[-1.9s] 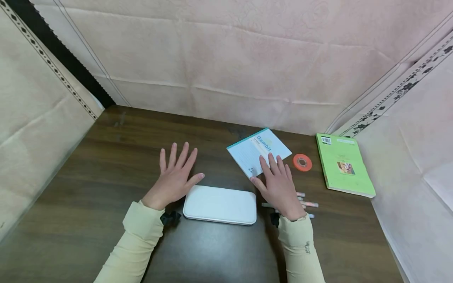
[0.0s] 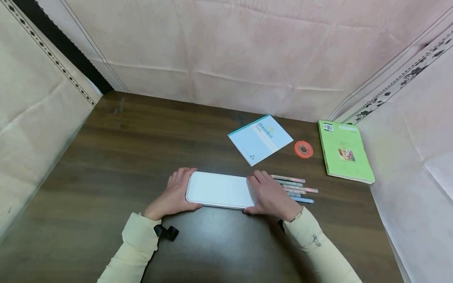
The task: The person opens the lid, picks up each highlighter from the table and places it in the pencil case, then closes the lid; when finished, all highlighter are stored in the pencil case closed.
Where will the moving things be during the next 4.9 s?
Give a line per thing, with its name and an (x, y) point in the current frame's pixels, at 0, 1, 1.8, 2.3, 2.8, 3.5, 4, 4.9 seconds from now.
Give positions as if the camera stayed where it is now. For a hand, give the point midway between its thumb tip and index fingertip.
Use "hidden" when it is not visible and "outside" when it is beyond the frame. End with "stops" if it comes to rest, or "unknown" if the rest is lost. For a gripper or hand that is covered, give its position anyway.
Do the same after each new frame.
white pencil case: (220, 191) (222, 191) (225, 184) stops
orange highlighter: (288, 178) (288, 178) (288, 178) (288, 178) (285, 176) (240, 178) (230, 179) (230, 179)
right hand: (243, 196) (250, 182) (272, 159) (295, 180) (294, 179) (251, 180) (238, 183) (287, 176)

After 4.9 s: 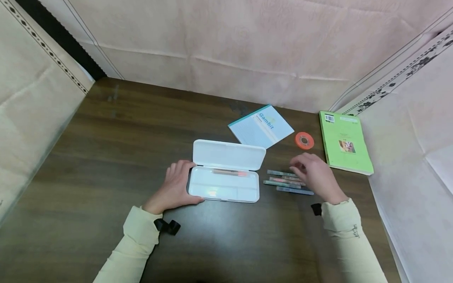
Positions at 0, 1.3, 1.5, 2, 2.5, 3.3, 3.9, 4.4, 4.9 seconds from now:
teal highlighter: (284, 174) (288, 168) (287, 161) (243, 172) (231, 177) stops
pink highlighter: (297, 179) (297, 179) (297, 179) (297, 179) (297, 179) (297, 179) (299, 180) (299, 180) (285, 171)
right hand: (289, 169) (299, 172) (299, 168) (255, 176) (241, 179) (288, 172) (311, 184) (309, 183) (298, 176)

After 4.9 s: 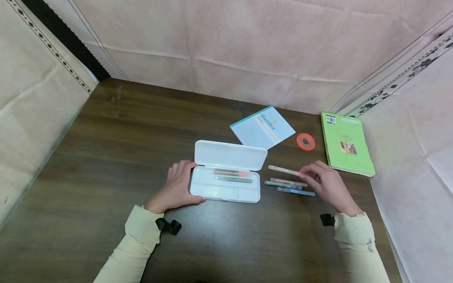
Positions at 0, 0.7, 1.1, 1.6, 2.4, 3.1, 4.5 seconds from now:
pink highlighter: (286, 171) (235, 182) stops
blue highlighter: (297, 192) (297, 192) (297, 192) (296, 192) (295, 192) (294, 186) (220, 187)
right hand: (299, 177) (248, 184) (247, 185) (266, 179) (309, 197) (307, 194) (232, 190)

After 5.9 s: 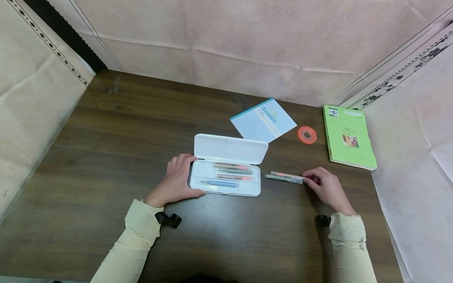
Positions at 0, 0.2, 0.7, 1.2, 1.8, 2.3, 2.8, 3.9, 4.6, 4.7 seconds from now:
peach highlighter: (289, 175) (289, 175) (292, 170) (251, 176) (221, 180) (217, 184) stops
green highlighter: (284, 178) (284, 178) (284, 178) (284, 178) (284, 178) (284, 178) (284, 178) (283, 178) (267, 173) (255, 175)
right hand: (302, 179) (302, 179) (305, 176) (266, 180) (233, 183) (230, 185) (245, 182) (297, 183) (282, 181) (272, 181)

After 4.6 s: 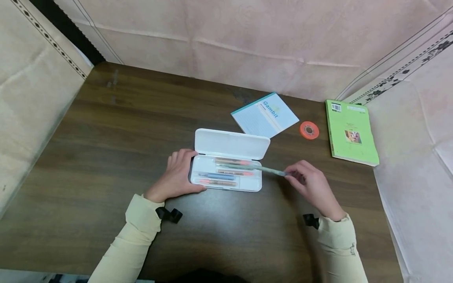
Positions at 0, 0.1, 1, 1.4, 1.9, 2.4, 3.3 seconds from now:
green highlighter: (268, 170) (256, 171) (214, 179) (213, 179) (213, 180) (213, 180) hidden
right hand: (284, 177) (274, 177) (227, 182) (229, 181) (261, 149) (266, 141) (258, 174)

